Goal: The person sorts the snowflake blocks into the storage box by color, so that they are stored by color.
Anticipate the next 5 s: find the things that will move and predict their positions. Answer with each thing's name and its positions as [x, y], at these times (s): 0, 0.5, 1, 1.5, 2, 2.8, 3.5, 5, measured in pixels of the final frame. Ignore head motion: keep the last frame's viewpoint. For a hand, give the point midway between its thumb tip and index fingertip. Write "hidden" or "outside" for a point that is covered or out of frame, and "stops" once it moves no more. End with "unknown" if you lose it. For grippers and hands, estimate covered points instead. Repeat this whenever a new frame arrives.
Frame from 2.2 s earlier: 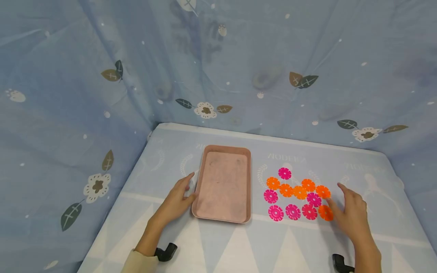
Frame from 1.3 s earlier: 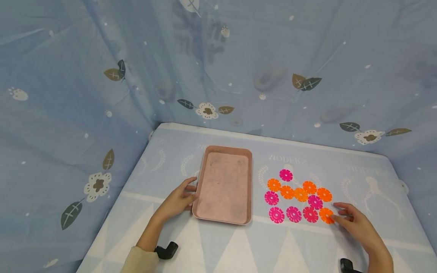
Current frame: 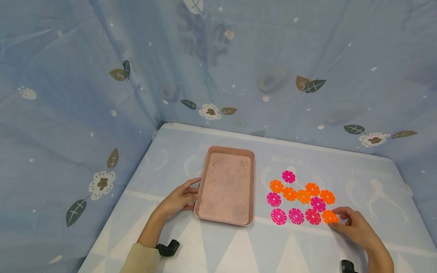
orange snowflake block: [330, 218] [332, 219] [334, 220] [335, 220] [319, 208] [286, 185] [257, 166] [217, 157]
right hand: [330, 218] [333, 218] [339, 218] [340, 216] [324, 205] [290, 183] [259, 163] [219, 155]

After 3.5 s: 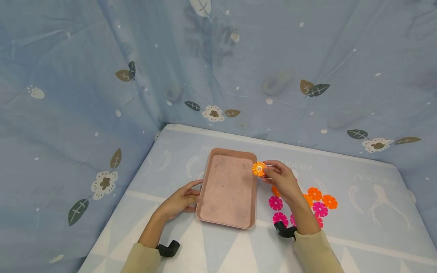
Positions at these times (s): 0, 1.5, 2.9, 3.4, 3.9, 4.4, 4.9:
orange snowflake block: [259, 169] [220, 159] stops
right hand: [262, 166] [221, 156] [240, 156] [267, 165] [288, 178] [306, 187] [331, 190]

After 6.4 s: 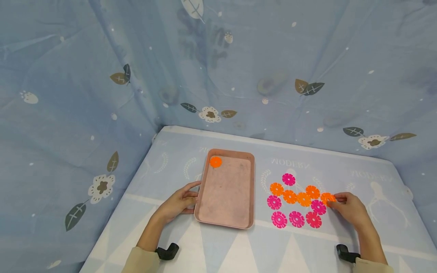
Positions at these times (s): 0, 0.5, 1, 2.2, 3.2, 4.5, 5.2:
orange snowflake block: [328, 199] [330, 199] [334, 199] [307, 187] [267, 167] [229, 162] [228, 162]
right hand: [332, 200] [335, 200] [337, 200] [310, 184] [268, 164] [229, 159] [230, 159]

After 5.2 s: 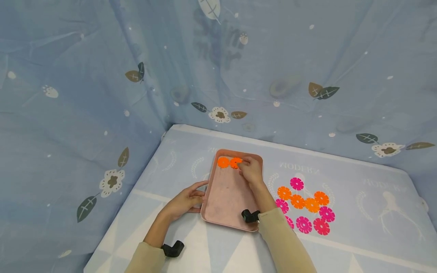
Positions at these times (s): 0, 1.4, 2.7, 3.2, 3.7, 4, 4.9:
right hand: [238, 160] [274, 174] [323, 186] [328, 189] [324, 196] stops

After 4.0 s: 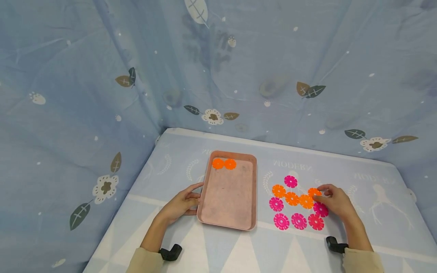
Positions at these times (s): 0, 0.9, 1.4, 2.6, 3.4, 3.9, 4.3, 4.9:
orange snowflake block: [315, 194] [316, 192] [317, 192] [319, 191] [305, 182] [287, 176] [268, 167] [245, 160]
right hand: [316, 194] [317, 193] [317, 192] [322, 188] [308, 179] [289, 172] [269, 165] [246, 157]

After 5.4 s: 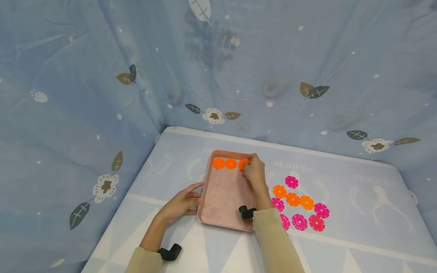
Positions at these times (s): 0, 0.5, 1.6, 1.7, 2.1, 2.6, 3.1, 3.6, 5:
right hand: [245, 160] [249, 160] [279, 171] [282, 173] [300, 182] [310, 190] [306, 198] [304, 202] [311, 197]

